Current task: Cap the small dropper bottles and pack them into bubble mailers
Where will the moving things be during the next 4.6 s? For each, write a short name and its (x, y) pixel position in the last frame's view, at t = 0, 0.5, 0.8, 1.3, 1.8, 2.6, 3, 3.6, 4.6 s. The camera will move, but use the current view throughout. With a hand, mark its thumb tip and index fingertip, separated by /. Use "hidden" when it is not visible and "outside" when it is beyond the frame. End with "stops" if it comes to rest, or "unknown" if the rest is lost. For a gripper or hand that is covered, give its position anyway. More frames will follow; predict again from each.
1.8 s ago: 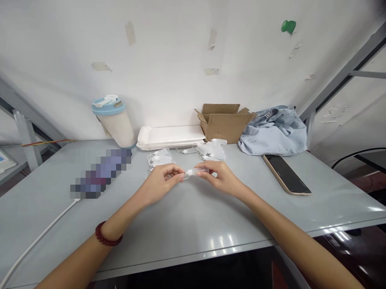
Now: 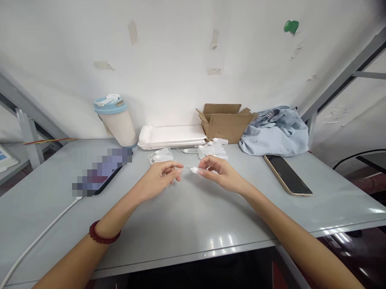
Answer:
small translucent dropper bottle: (201, 171) (200, 169) (198, 173) (200, 173) (201, 172) (200, 174) (199, 175) (199, 173) (166, 146)
left hand: (184, 170)/(184, 170) (187, 173)/(184, 181) (187, 172)/(185, 181) (187, 171)/(183, 181) (185, 169)/(182, 180) (189, 174)/(185, 183) (189, 176)/(186, 185) (192, 182)/(190, 177) (158, 151)/(156, 155)
right hand: (199, 172)/(199, 171) (199, 170)/(197, 168) (198, 175)/(192, 175) (200, 173)/(194, 174) (199, 172)/(193, 172) (198, 173)/(193, 174) (196, 176)/(192, 177) (197, 173)/(192, 172) (205, 164)/(202, 152)

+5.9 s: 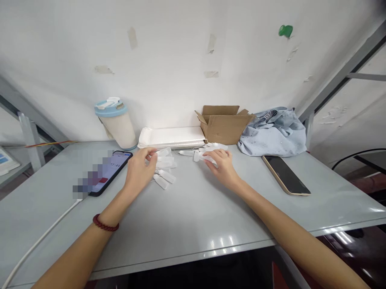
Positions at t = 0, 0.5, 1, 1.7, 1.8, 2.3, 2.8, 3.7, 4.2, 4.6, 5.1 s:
small translucent dropper bottle: (208, 158) (198, 162) (195, 164) (195, 168) (195, 168) (195, 168) (187, 165) (163, 150) stops
small translucent dropper bottle: hidden hidden hidden hidden hidden hidden hidden (219, 150) (207, 158) (199, 164) (198, 165)
left hand: (157, 155)/(158, 152) (180, 164)/(181, 166) (180, 164)/(183, 167) (183, 168)/(185, 173) (183, 169)/(185, 175) (188, 173)/(188, 175) (177, 164)/(174, 172) (152, 154)/(154, 151) (177, 162)/(177, 158) (180, 165)/(180, 167) (183, 168)/(179, 167)
right hand: (206, 160)/(202, 157) (203, 166)/(199, 163) (201, 168)/(198, 162) (200, 171)/(196, 165) (199, 172)/(196, 166) (199, 172)/(196, 166) (198, 171)/(197, 159) (223, 150)/(217, 145) (206, 158)/(204, 154) (201, 166)/(198, 161) (200, 167)/(196, 163)

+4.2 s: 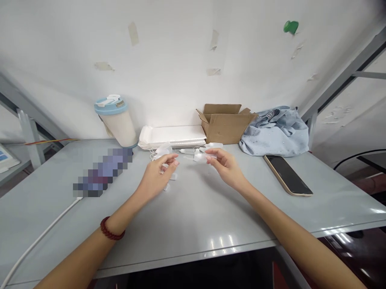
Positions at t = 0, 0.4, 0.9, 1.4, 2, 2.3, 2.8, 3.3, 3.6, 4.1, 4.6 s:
small translucent dropper bottle: (208, 157) (200, 163) (199, 164) (198, 168) (198, 172) (198, 171) (197, 171) (195, 171) (165, 149) stops
left hand: (178, 161)/(178, 157) (181, 164)/(181, 165) (184, 167)/(180, 166) (184, 170)/(181, 170) (186, 174)/(184, 175) (186, 171)/(184, 172) (187, 174)/(185, 181) (184, 171)/(181, 180) (157, 151)/(156, 157) (152, 152)/(154, 152) (160, 153)/(162, 151)
right hand: (208, 157)/(205, 153) (202, 165)/(199, 161) (201, 166)/(197, 162) (200, 168)/(196, 165) (199, 172)/(195, 170) (199, 172)/(194, 169) (199, 172)/(194, 169) (196, 174)/(193, 168) (192, 171)/(192, 158) (195, 167)/(195, 159) (210, 155)/(206, 153)

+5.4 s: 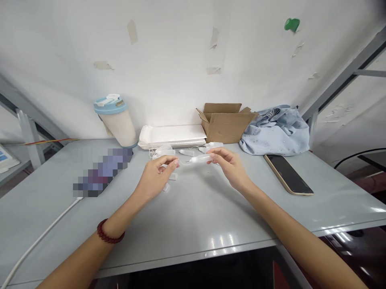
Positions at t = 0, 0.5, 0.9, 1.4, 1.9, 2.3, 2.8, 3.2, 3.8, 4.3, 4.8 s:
small translucent dropper bottle: (201, 159) (199, 161) (198, 161) (198, 165) (200, 172) (199, 172) (200, 172) (197, 174) (166, 153) (165, 151) hidden
small translucent dropper bottle: hidden hidden hidden (188, 151) (188, 151) (188, 151) (188, 151) (188, 151) (188, 151) (188, 151) (194, 157)
left hand: (179, 160)/(179, 163) (184, 165)/(184, 170) (184, 165)/(183, 171) (183, 168)/(185, 173) (186, 174)/(187, 180) (186, 174)/(189, 179) (186, 174)/(187, 178) (182, 175)/(182, 180) (156, 157)/(155, 161) (155, 153)/(156, 153) (165, 158)/(167, 159)
right hand: (211, 154)/(207, 156) (209, 156)/(205, 158) (208, 156)/(205, 158) (201, 164)/(199, 164) (196, 172)/(195, 174) (195, 172)/(194, 175) (196, 172)/(194, 174) (193, 174)/(191, 175) (194, 172)/(191, 159) (188, 168)/(187, 158) (196, 164)/(192, 162)

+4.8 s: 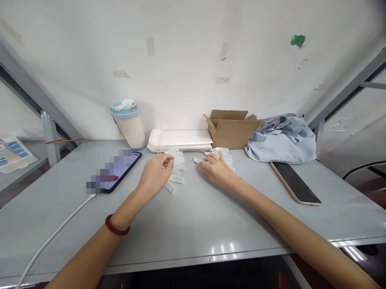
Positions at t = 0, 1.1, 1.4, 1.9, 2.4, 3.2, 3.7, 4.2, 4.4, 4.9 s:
small translucent dropper bottle: (201, 161) (206, 167) (206, 167) (205, 167) (203, 169) (203, 172) (181, 164) (176, 173) stops
left hand: (174, 161)/(175, 162) (190, 169)/(188, 176) (191, 170)/(189, 178) (191, 169)/(190, 177) (191, 170)/(189, 178) (190, 174)/(190, 178) (169, 163)/(167, 167) (165, 168)/(163, 173) (164, 162)/(162, 167) (171, 161)/(171, 166)
right hand: (202, 168)/(198, 166) (210, 165)/(209, 164) (209, 166)/(210, 164) (210, 165)/(210, 164) (207, 169)/(205, 168) (202, 175)/(203, 170) (209, 168)/(207, 164) (213, 164)/(211, 154) (214, 162)/(211, 155) (214, 162)/(208, 159)

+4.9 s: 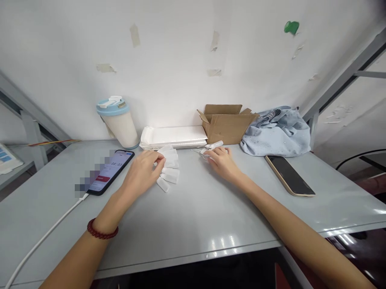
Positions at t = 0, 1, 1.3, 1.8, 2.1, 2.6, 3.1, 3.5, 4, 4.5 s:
small translucent dropper bottle: (209, 154) (200, 162) (198, 165) (197, 167) (197, 171) (196, 168) (197, 170) (193, 168) (167, 164) (170, 171)
left hand: (164, 159)/(164, 164) (181, 174)/(181, 178) (182, 174)/(182, 177) (182, 173)/(183, 178) (184, 177)/(183, 183) (182, 170)/(184, 173) (183, 172)/(185, 178) (178, 168)/(179, 172) (156, 161)/(155, 167) (159, 167)/(156, 169)
right hand: (209, 158)/(203, 156) (203, 162)/(203, 160) (203, 165)/(202, 162) (201, 167)/(199, 166) (198, 171)/(197, 171) (197, 173)/(197, 168) (201, 171)/(198, 170) (199, 171)/(197, 164) (223, 150)/(216, 142) (222, 148)/(217, 144)

